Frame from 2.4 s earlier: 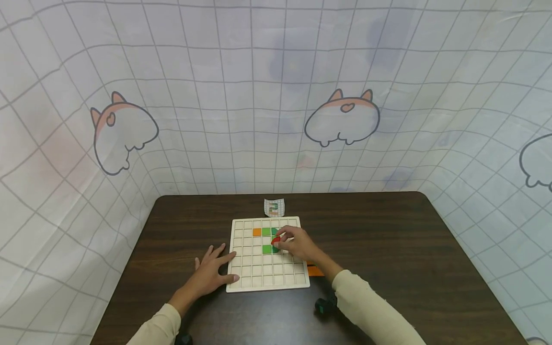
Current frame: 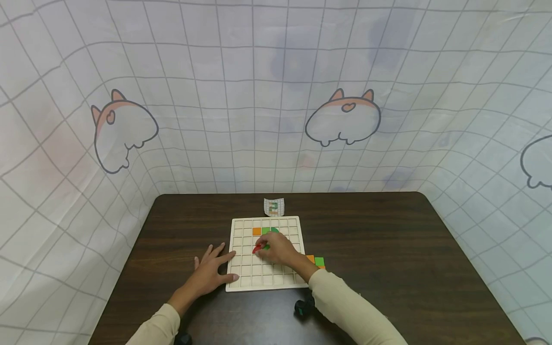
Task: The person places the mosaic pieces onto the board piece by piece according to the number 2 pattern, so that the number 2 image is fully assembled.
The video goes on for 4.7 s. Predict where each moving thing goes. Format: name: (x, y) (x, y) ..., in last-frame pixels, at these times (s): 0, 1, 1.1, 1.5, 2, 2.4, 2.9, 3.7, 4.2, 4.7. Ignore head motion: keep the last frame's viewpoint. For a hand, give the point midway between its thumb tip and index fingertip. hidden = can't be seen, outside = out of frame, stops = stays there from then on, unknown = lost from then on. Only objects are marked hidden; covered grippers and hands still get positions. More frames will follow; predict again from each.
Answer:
right hand: (256, 247) (268, 242) (272, 241) (297, 243) (309, 250) (314, 251) (317, 253) stops

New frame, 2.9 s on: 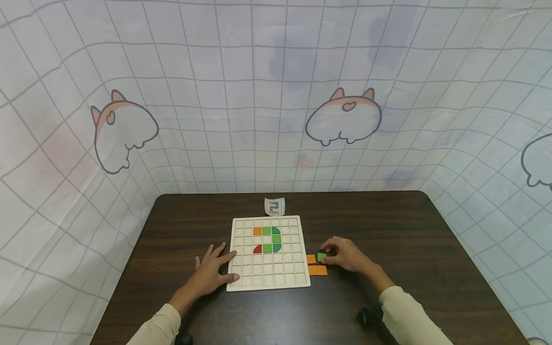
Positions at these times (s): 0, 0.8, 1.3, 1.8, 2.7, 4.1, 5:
light green square mosaic piece: (322, 257) (323, 256) (322, 254) (325, 253) (313, 249) (274, 256) (262, 256)
right hand: (318, 253) (318, 254) (318, 252) (320, 250) (308, 246) (273, 253) (261, 254)

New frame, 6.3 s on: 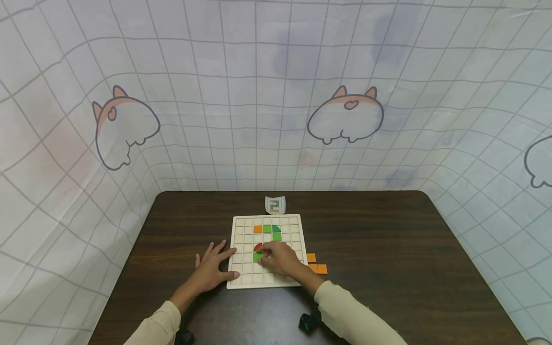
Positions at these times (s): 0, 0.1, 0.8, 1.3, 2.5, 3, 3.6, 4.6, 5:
right hand: (257, 254) (257, 253) (260, 254) (281, 250) (307, 252) stops

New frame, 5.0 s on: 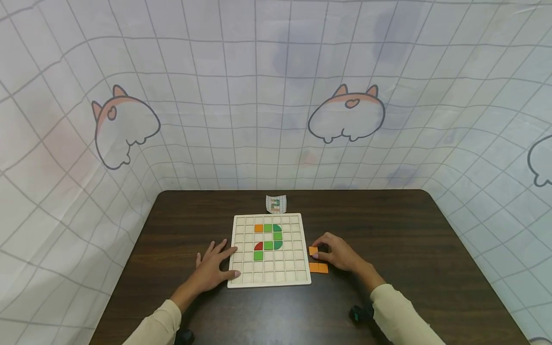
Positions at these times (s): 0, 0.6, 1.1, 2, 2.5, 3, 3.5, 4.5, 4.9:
orange square mosaic piece: (313, 251) (314, 251) (313, 247) (288, 258) (276, 260) (264, 263) (260, 265) stops
right hand: (310, 249) (311, 247) (308, 242) (287, 257) (276, 258) (264, 262) (260, 263) stops

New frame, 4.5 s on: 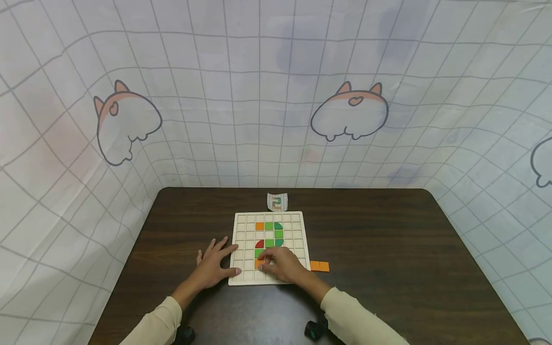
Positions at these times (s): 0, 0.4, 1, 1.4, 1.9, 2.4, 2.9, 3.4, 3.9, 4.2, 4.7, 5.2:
orange square mosaic piece: (324, 266) (324, 266) (324, 266) (324, 266) (324, 266) (324, 266) (324, 266) (325, 265) (325, 263) (325, 263) (319, 260) (306, 261)
right hand: (258, 260) (258, 260) (271, 256) (296, 252) (316, 257) (319, 261) (320, 263) (320, 263) (321, 260) (321, 259) (314, 257) (304, 258)

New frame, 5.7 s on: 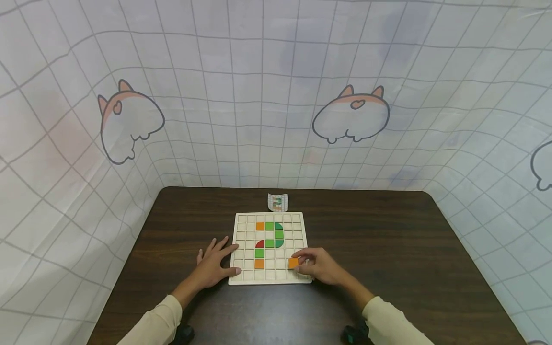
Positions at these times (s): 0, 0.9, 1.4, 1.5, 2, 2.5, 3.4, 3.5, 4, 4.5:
orange square mosaic piece: (293, 264) (275, 264) (271, 263) stops
right hand: (292, 260) (274, 260) (269, 260) (269, 260) (269, 260) (269, 260) (275, 261) (280, 261) (302, 259) (311, 261)

